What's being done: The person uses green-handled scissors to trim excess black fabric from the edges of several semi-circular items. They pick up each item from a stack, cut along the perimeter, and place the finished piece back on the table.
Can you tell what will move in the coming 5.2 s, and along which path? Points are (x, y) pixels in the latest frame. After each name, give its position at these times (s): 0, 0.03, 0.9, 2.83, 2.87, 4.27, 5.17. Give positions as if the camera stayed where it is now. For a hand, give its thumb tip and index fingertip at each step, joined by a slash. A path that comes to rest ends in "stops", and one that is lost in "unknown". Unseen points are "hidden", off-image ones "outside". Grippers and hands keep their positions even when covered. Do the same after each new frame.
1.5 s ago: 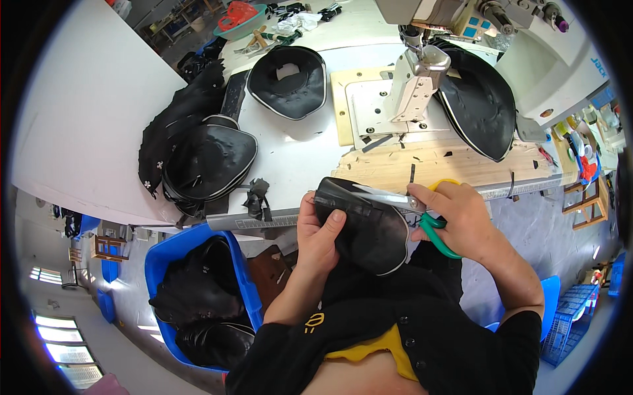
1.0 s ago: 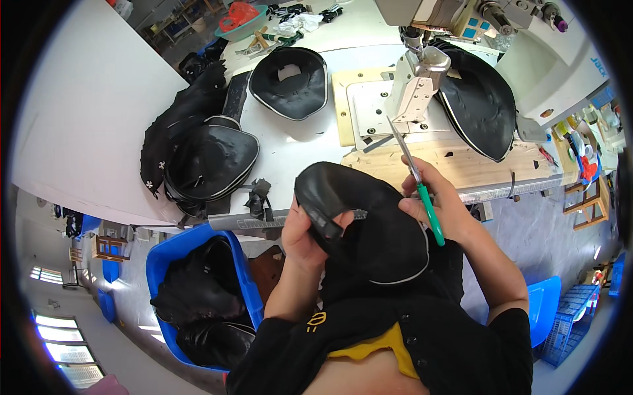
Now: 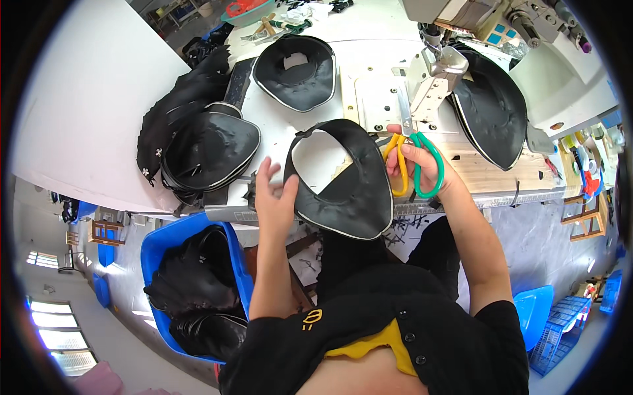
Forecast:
scissors with green and yellow handles: (408, 138) (409, 138) (403, 136) (380, 125) (381, 127) (388, 167) (438, 154)
black ring-shaped fabric piece with white trim: (344, 183) (344, 182) (292, 69) stops
black ring-shaped fabric piece with white trim: (212, 149) (212, 149) (212, 149) (372, 208) (374, 209) (396, 209) (387, 208)
small black strip: hidden hidden hidden (350, 179) (355, 178) hidden (388, 165)
left hand: (296, 175)/(269, 153) (298, 183)/(270, 163) (278, 95)/(265, 82) (349, 132)/(342, 118) (350, 135)/(341, 120) (358, 177)/(359, 178) (387, 164)/(385, 163)
right hand: (406, 145)/(388, 130) (405, 146)/(388, 130) (398, 148)/(384, 134) (373, 155)/(369, 117) (375, 156)/(371, 119) (375, 187)/(383, 147) (457, 161)/(435, 142)

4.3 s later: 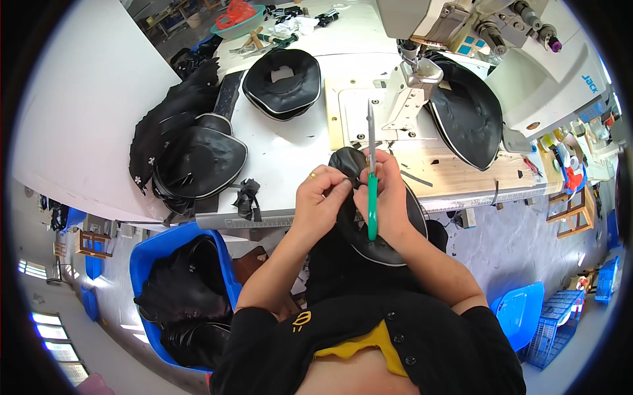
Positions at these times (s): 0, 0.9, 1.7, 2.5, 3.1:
scissors with green and yellow handles: (372, 173) (418, 159) (419, 176) (434, 186) (417, 194)
small black strip: hidden (371, 171) (231, 192) hidden hidden
left hand: (344, 183)/(345, 183) (371, 170)/(369, 169) (245, 202)/(242, 195) (353, 164)/(361, 159) (347, 196)/(340, 180)
right hand: (360, 192)/(367, 154) (436, 165)/(415, 148) (432, 189)/(420, 164) (439, 202)/(435, 171) (427, 205)/(419, 171)

